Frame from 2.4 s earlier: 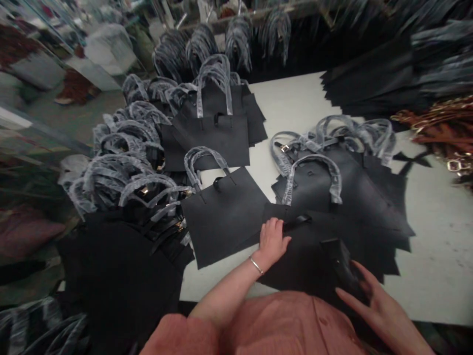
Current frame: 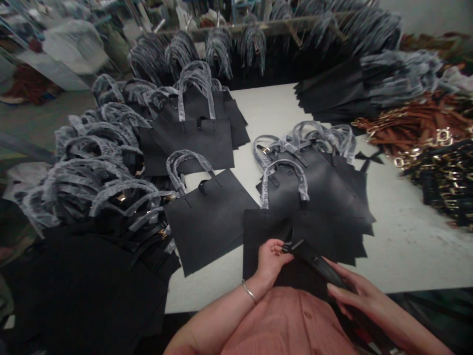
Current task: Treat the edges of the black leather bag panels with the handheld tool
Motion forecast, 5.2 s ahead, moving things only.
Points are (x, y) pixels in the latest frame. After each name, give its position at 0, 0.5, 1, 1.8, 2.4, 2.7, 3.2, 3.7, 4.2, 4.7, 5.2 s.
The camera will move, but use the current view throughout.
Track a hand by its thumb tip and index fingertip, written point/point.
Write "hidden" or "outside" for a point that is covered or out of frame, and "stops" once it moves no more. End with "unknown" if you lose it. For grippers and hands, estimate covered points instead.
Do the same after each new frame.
black handheld trimmer with hose: (316, 263) (317, 263) (321, 263) (316, 264) (317, 262) (317, 243) (357, 247) (393, 303) (348, 253) (345, 230) (331, 239)
left hand: (295, 257)/(284, 246) (294, 256)/(287, 246) (285, 246)/(286, 250) unknown
right hand: (326, 282)/(320, 260) (322, 272)/(314, 256) (325, 275)/(318, 258) (322, 275)/(309, 258) (323, 272)/(308, 255) (322, 255)/(312, 238) (356, 255)/(349, 244) (394, 307)/(387, 296) (346, 254)/(344, 244) (338, 224)/(333, 220) (331, 246)/(330, 232)

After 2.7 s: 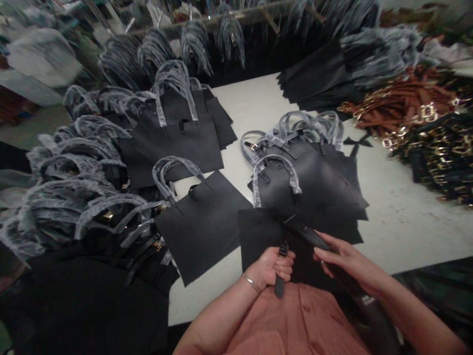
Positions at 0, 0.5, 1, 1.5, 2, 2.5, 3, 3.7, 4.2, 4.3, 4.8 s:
black handheld trimmer with hose: (311, 238) (351, 237) (391, 287) (344, 243) (339, 220) (326, 230) (330, 243) (340, 247) (352, 231) (354, 228) (328, 214)
black leather bag panel with handle: (282, 248) (288, 248) (290, 251) (289, 253) (294, 249) (291, 250) (259, 237) (205, 222) stops
black leather bag panel with handle: (319, 182) (319, 182) (319, 182) (319, 182) (319, 182) (319, 182) (319, 182) (313, 193) (315, 197) (302, 236) (301, 251)
left hand: (290, 255)/(285, 257) (270, 232)/(272, 240) (284, 220)/(284, 209) (291, 213)/(290, 205) (292, 214)/(290, 206) (269, 208)/(262, 203) (227, 207)/(223, 211) (279, 174)/(273, 163) (299, 195)/(297, 178) (303, 209)/(303, 191) (308, 230)/(312, 222)
right hand: (315, 251)/(307, 232) (350, 246)/(343, 234) (392, 292)/(385, 280) (342, 244)/(340, 234) (331, 215)/(327, 210) (326, 238)/(325, 223) (331, 254)/(331, 238) (345, 262)/(339, 247) unknown

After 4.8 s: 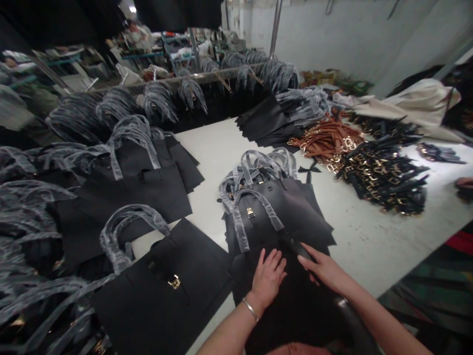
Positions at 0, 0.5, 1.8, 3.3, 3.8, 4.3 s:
black handheld trimmer with hose: (299, 250) (319, 241) (385, 279) (270, 270) (260, 270) (271, 276)
black leather bag panel with handle: (285, 301) (289, 291) (294, 289) (306, 290) (306, 286) (299, 294)
left hand: (286, 273)/(287, 261) (285, 274)/(288, 266) (294, 267)/(297, 258) (292, 296)/(293, 291) (291, 295)/(294, 289) (255, 279)/(261, 273)
right hand: (300, 258)/(299, 246) (312, 245)/(312, 235) (387, 291)/(384, 275) (269, 278)/(266, 258) (260, 281)/(259, 261) (272, 288)/(271, 265)

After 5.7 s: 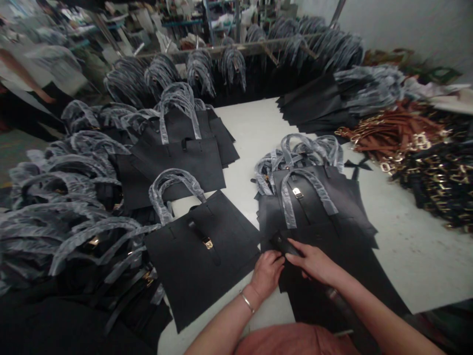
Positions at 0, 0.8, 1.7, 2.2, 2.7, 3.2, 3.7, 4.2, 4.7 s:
black handheld trimmer with hose: (287, 248) (315, 251) (341, 255) (331, 263) (340, 276) (334, 279) (339, 266) (353, 279) (381, 241)
black leather bag panel with handle: (336, 276) (338, 268) (344, 282) (339, 287) (334, 285) (333, 284) (332, 277) (341, 274) (347, 272)
left hand: (282, 267)/(287, 261) (286, 222)/(289, 227) (301, 227)/(296, 235) (305, 247)/(303, 248) (315, 265)/(307, 251) (315, 266)/(301, 244) (307, 265)/(303, 242) (331, 263)/(314, 239) (316, 233)/(318, 216)
right hand: (287, 254)/(286, 240) (319, 265)/(314, 242) (355, 274)/(342, 250) (343, 279)/(324, 251) (351, 293)/(334, 264) (344, 295)/(328, 265) (351, 278)/(338, 254) (367, 293)/(342, 265) (381, 245)/(370, 232)

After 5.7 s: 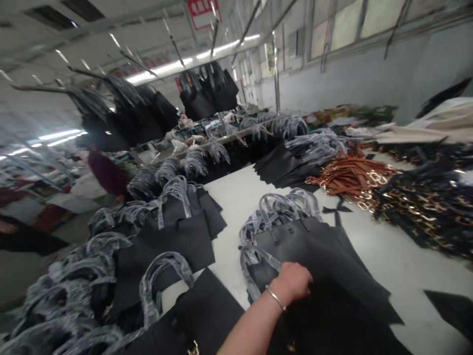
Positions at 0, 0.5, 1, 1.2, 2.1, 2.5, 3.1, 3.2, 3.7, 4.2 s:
black handheld trimmer with hose: hidden hidden outside outside (328, 333) (318, 340) (307, 342) (296, 334) outside outside
black leather bag panel with handle: (333, 320) (324, 320) outside outside outside stops
left hand: (310, 294)/(308, 288) (313, 321)/(334, 318) outside/(300, 351) outside outside outside outside outside outside outside

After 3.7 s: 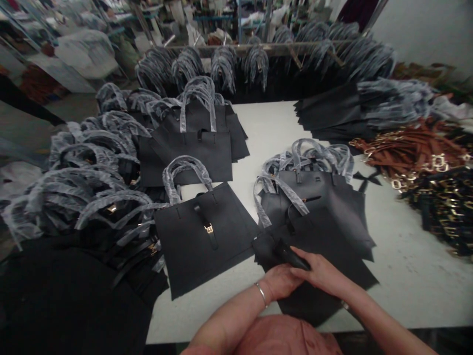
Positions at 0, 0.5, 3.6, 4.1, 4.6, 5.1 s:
black handheld trimmer with hose: (293, 258) (280, 251) (358, 298) (349, 289) (342, 280) (334, 271)
black leather bag panel with handle: (327, 209) (327, 209) (309, 232) (315, 229) (307, 248) (304, 288)
left hand: (298, 283)/(304, 280) (296, 282)/(305, 277) (285, 208)/(274, 202) (292, 201)/(286, 197) (284, 239)/(285, 240) (300, 275)/(307, 264)
right hand: (293, 268)/(289, 248) (283, 262)/(282, 243) (362, 313)/(355, 293) unknown

